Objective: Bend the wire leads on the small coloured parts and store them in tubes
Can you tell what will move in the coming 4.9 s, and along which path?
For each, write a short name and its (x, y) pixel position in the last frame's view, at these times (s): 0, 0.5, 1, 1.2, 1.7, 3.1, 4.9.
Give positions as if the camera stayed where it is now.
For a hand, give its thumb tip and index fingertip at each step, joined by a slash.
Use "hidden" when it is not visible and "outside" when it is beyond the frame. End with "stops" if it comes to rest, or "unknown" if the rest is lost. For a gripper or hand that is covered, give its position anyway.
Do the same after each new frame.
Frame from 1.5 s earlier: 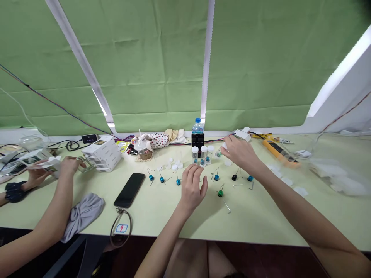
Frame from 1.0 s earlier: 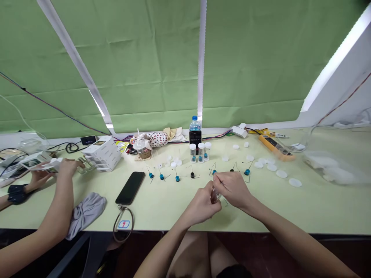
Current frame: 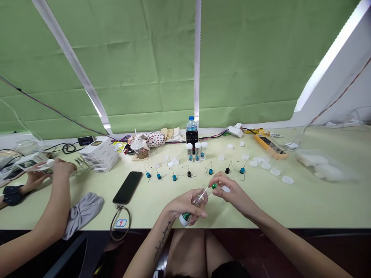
clear plastic tube with white base: (193, 210) (195, 214) (199, 219) (198, 222) (190, 202) (215, 192) (223, 236)
green part with wire lead: (187, 216) (189, 220) (193, 223) (208, 213) (232, 188) stops
white tube cap: (226, 189) (224, 198) (224, 207) (231, 200) (244, 186) (250, 203) (231, 228)
left hand: (207, 220)/(206, 205) (206, 228)/(210, 209) (200, 199)/(215, 220) (200, 203)/(213, 220) (187, 186)/(195, 190) (210, 195)/(213, 186) (232, 252)/(231, 245)
right hand: (212, 190)/(207, 188) (210, 205)/(210, 205) (213, 220)/(207, 216) (218, 204)/(219, 207) (237, 180)/(237, 186) (242, 197)/(238, 197) (223, 222)/(212, 220)

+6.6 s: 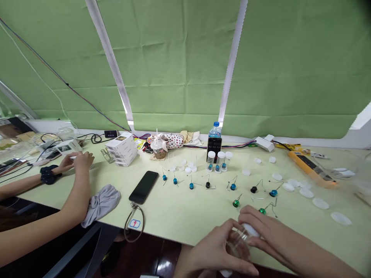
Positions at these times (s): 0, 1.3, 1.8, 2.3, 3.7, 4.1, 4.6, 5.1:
clear plastic tube with white base: (226, 162) (230, 183) (230, 239) hidden (174, 219) (176, 212) (193, 210) (201, 202)
blue part with wire lead: (224, 165) (225, 186) hidden hidden (203, 214) (195, 205) hidden hidden
white tube cap: (229, 154) (250, 175) (260, 185) (274, 198) hidden hidden (212, 237) (216, 233)
left hand: outside/(248, 236) (221, 215)/(218, 200) (238, 264)/(235, 251) unknown
right hand: (249, 236)/(238, 227) (244, 168)/(247, 173) (233, 215)/(241, 232) (272, 199)/(257, 204) (214, 200)/(211, 202) (213, 209)/(215, 209) (205, 219)/(199, 207) (208, 216)/(203, 213)

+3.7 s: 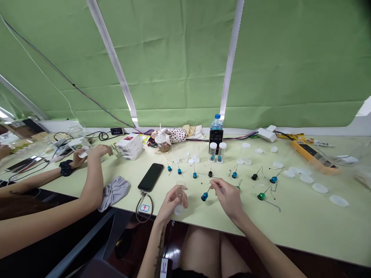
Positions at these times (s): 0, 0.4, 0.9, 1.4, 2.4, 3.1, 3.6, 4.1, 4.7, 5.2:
clear plastic tube with white base: (179, 201) (180, 195) (196, 194) (203, 187) (204, 183) hidden hidden hidden hidden (240, 172)
blue part with wire lead: (205, 196) (198, 190) hidden hidden (205, 191) stops
white tube cap: hidden hidden (213, 214) (217, 212) hidden hidden hidden (283, 146) hidden hidden
left hand: (181, 198)/(186, 190) (178, 190)/(186, 182) (200, 199)/(201, 191) (196, 185)/(203, 182) (202, 192)/(202, 186) (213, 217)/(215, 215) (212, 217)/(216, 218) (217, 201)/(210, 181) (210, 201)/(205, 185) (234, 178)/(233, 175)
right hand: (214, 183)/(212, 185) (215, 193)/(216, 194) (207, 199)/(201, 190) (210, 198)/(205, 196) (214, 199)/(216, 196) (207, 201)/(208, 197) (219, 213)/(206, 200) (272, 144)/(277, 139) (246, 137)/(249, 138) unknown

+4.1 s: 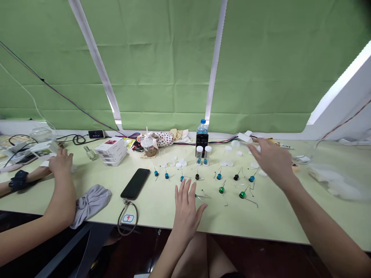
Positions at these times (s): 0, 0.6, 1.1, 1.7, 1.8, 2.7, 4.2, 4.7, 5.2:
clear plastic tube with white base: hidden hidden (224, 173) (221, 176) (224, 150) (216, 147) hidden hidden hidden
clear plastic tube with white base: (207, 156) (207, 156) (207, 156) (207, 156) (207, 156) (207, 156) (202, 239) (183, 233) (183, 216)
blue part with wire lead: (205, 161) (205, 161) (205, 161) (205, 161) (205, 161) (205, 161) hidden (180, 243) hidden
white tube cap: (208, 148) (208, 148) (208, 148) (208, 148) (208, 148) (208, 148) (219, 199) hidden hidden
left hand: (204, 203)/(198, 184) (197, 204)/(193, 188) (220, 180)/(218, 177) (228, 189)/(218, 174) (220, 185)/(208, 167) (202, 188)/(195, 173) (214, 246)/(216, 237) (184, 201)/(202, 223) (192, 231)/(181, 224)
right hand: (249, 148)/(253, 143) (229, 141)/(231, 143) unknown

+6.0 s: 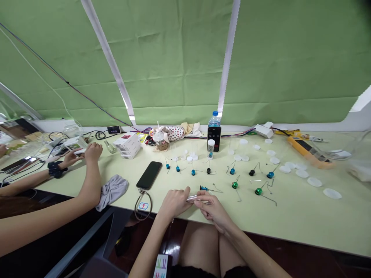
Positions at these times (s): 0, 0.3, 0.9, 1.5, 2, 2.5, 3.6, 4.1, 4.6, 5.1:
clear plastic tube with white base: (190, 199) (177, 192) hidden hidden (158, 190) (190, 196) hidden hidden hidden hidden
clear plastic tube with white base: (210, 150) (210, 150) (210, 150) (210, 150) (210, 150) (210, 150) (210, 150) (212, 146) (205, 172) (195, 216)
blue part with wire lead: (210, 154) (210, 154) (210, 154) (210, 154) (210, 154) (210, 154) (210, 154) (212, 150) (204, 177) (190, 225)
white tube cap: (211, 142) (211, 142) (211, 142) (211, 142) (211, 142) (211, 142) (211, 142) (211, 138) (217, 157) (227, 191)
left hand: (191, 201)/(187, 196) (183, 195)/(175, 191) (172, 187)/(174, 185) (163, 188)/(164, 182) (153, 186)/(161, 183) (184, 196)/(184, 188) (203, 198)/(201, 186) (209, 201)/(209, 188) (214, 199)/(213, 195) (202, 207)/(206, 209)
right hand: (196, 201)/(192, 201) (199, 187)/(194, 189) (186, 176)/(184, 176) (192, 182)/(192, 181) (198, 194)/(193, 193) (192, 197)/(191, 189) (240, 126)/(248, 120) (212, 142)/(212, 138) (209, 188)/(211, 193) (229, 180)/(221, 186)

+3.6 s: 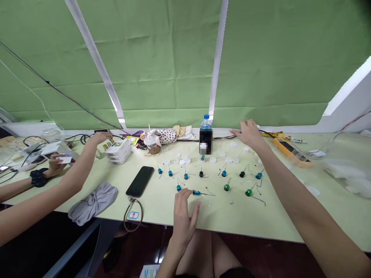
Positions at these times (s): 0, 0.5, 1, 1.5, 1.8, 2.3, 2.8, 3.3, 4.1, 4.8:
clear plastic tube with white base: (203, 152) (204, 151) (198, 177) (188, 226) (187, 228) (178, 236) (154, 236) (151, 230) (150, 207) (157, 216)
blue part with wire lead: (203, 157) (204, 154) (196, 184) (183, 235) (181, 235) (177, 237) (160, 192) stops
white tube cap: (203, 145) (203, 142) (209, 161) (219, 198) (215, 213) hidden hidden hidden hidden hidden
left hand: (196, 205)/(194, 193) (201, 207)/(202, 194) (207, 205)/(205, 202) (195, 215)/(199, 216) (181, 194)/(203, 215) (182, 212)/(194, 228) (151, 213)/(163, 224) (149, 212)/(160, 215) (150, 206)/(155, 197) (147, 210)/(152, 201)
right hand: (230, 130)/(237, 124) (204, 146)/(204, 142) (201, 195)/(203, 200) (220, 185)/(214, 192) (206, 214)/(196, 215) (190, 229)/(194, 228) (159, 181)/(162, 186) (155, 183)/(155, 183) (169, 208)/(165, 207) (167, 212)/(166, 212)

